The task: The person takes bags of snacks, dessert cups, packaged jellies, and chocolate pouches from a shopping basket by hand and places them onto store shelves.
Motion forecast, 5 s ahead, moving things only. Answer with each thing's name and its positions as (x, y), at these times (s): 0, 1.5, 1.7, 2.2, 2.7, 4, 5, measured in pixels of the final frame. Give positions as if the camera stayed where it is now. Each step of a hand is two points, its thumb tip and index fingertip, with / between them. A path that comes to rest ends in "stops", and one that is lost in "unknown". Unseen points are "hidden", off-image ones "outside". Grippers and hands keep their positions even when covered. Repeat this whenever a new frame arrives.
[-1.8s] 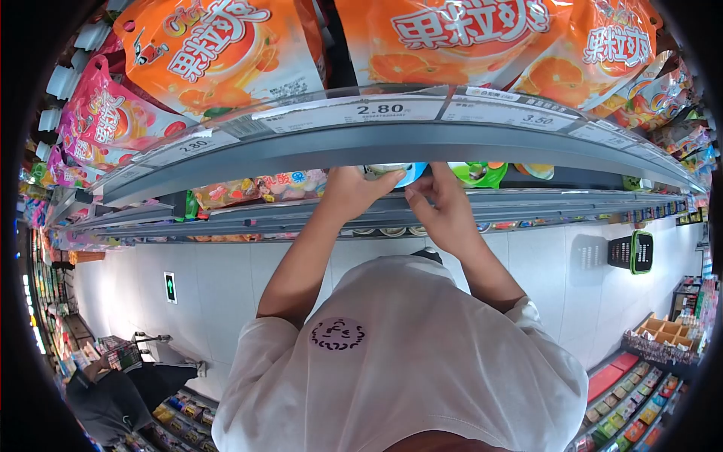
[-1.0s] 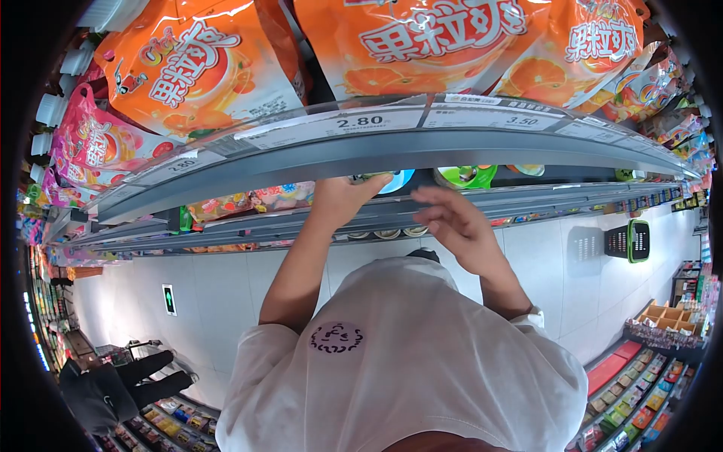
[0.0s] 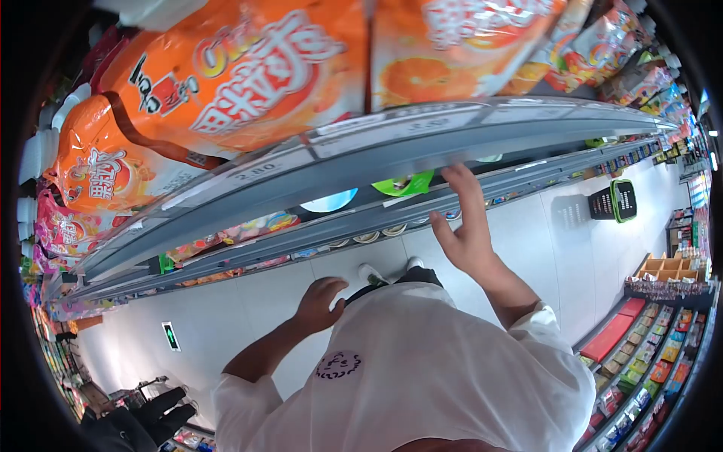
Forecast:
left hand: (339, 301)/(342, 286) (475, 283)/(469, 284) (495, 267)/(490, 264) (525, 233)/(518, 233) (579, 228)/(574, 229) (619, 194)/(617, 195) (613, 198)/(611, 197)
right hand: (440, 216)/(450, 178) (511, 349)/(507, 349) (521, 340)/(519, 338) (586, 278)/(582, 276) (595, 286)/(592, 287) (644, 233)/(641, 234) (620, 205)/(618, 206)

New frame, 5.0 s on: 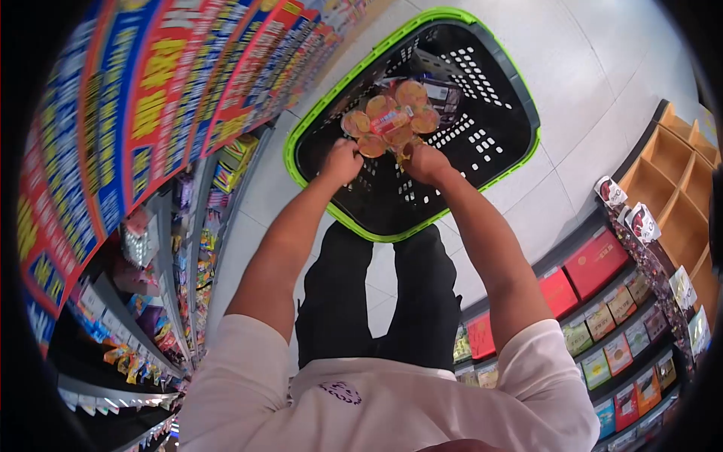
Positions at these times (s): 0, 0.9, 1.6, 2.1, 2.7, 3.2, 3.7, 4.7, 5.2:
multipack of orange jelly cups: (390, 120) (394, 120) (407, 130) (409, 138) (371, 154) (370, 154) (370, 153) (365, 177) (319, 263)
brown Snickers pouch: (436, 97) (436, 97) (436, 97) (436, 97) (414, 100) (399, 100) (406, 107) (431, 118) (437, 144)
left hand: (358, 156)/(356, 149) (384, 122)/(373, 103) (390, 144)/(389, 125) (389, 154)/(386, 137) (371, 171)/(361, 157) (371, 172)/(362, 156) (370, 170)/(362, 156) (362, 202)/(352, 179) (306, 310)/(295, 264)
right hand: (409, 160)/(411, 155) (418, 118)/(424, 101) (429, 124)/(430, 118) (431, 136)/(429, 128) (441, 106)/(442, 102) (411, 80)/(407, 72) (429, 97)/(422, 79) (416, 128)/(415, 124) (472, 181)/(477, 171)

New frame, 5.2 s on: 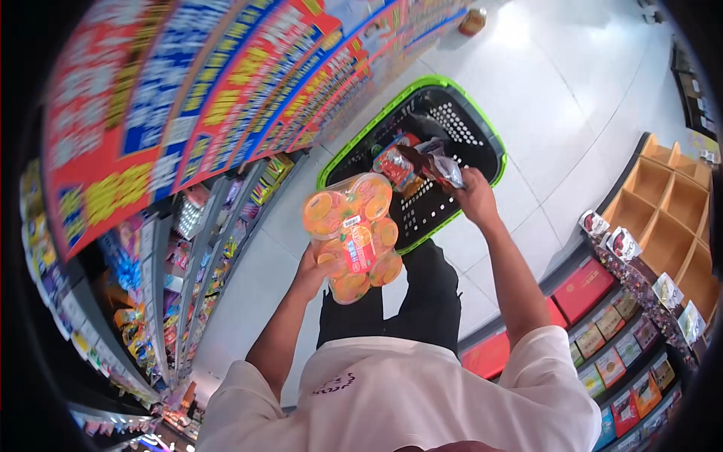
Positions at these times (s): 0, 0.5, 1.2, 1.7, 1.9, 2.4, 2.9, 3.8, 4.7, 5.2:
multipack of orange jelly cups: (352, 235) (343, 323) (275, 443) (246, 441) (246, 438) (208, 421) (190, 410) (182, 412) (150, 398) (140, 385)
brown Snickers pouch: (433, 165) (465, 386) outside outside (218, 451) (175, 425) (163, 390) (191, 413) (179, 402) (167, 400)
left hand: (342, 262)/(335, 234) (317, 403)/(325, 366) outside outside outside (212, 451)/(198, 437) (195, 437)/(188, 426) (192, 435)/(184, 428) (157, 419)/(152, 413) (138, 403)/(135, 401)
right hand: (455, 187)/(458, 182) (509, 370)/(505, 335) outside outside outside/(231, 449) (177, 432)/(173, 416) (159, 392)/(155, 382) (182, 411)/(180, 404) (174, 398)/(173, 393) (167, 398)/(165, 392)

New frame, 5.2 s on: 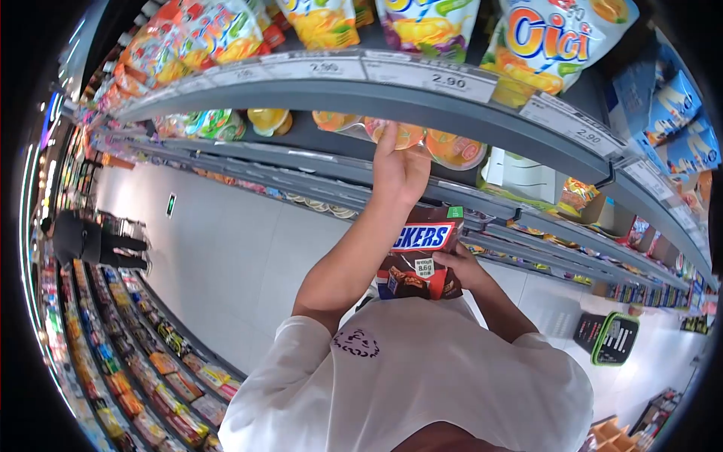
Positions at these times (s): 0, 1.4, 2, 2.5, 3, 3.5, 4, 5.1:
multipack of orange jelly cups: (407, 136) (406, 151) (399, 135) stops
brown Snickers pouch: (420, 253) (391, 257) (355, 240) (271, 255) (248, 250) (213, 207) (199, 196) (188, 197)
left hand: (391, 118)/(403, 105) (404, 162)/(433, 160) (292, 234)/(297, 223) (247, 263)/(252, 251) (228, 256)/(232, 248) (191, 215)/(198, 212) (180, 201)/(184, 199) (179, 185)/(184, 186)
right hand: (435, 255)/(429, 239) (405, 238)/(396, 225) (380, 235)/(374, 223) (292, 253)/(294, 240) (270, 243)/(272, 237) (231, 194)/(232, 195) (214, 181)/(215, 181) (196, 194)/(200, 192)

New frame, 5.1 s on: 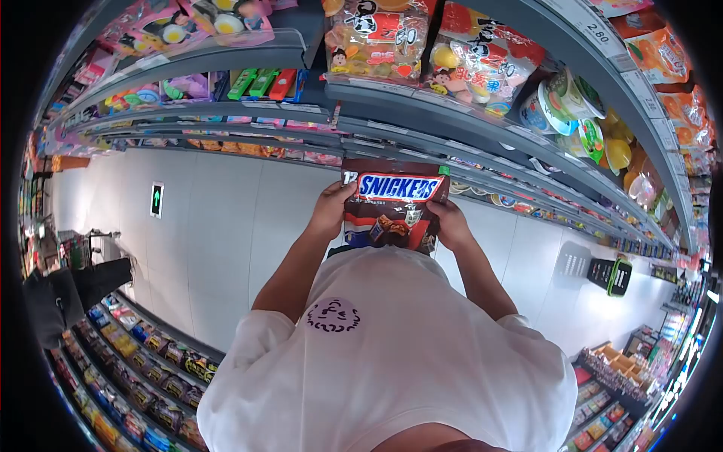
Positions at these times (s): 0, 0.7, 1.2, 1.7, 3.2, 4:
brown Snickers pouch: (393, 206) (390, 207) (386, 201) (398, 162) (383, 129) (379, 112)
left hand: (352, 183)/(359, 183) (353, 189)/(361, 182) (346, 201)/(358, 193) (355, 157)/(365, 151) (341, 82)/(343, 77) (306, 266)/(307, 271)
right hand: (429, 202)/(421, 196) (422, 205)/(412, 198) (413, 199)/(405, 195) (432, 172)/(426, 164) (453, 100)/(450, 95) (445, 271)/(443, 271)

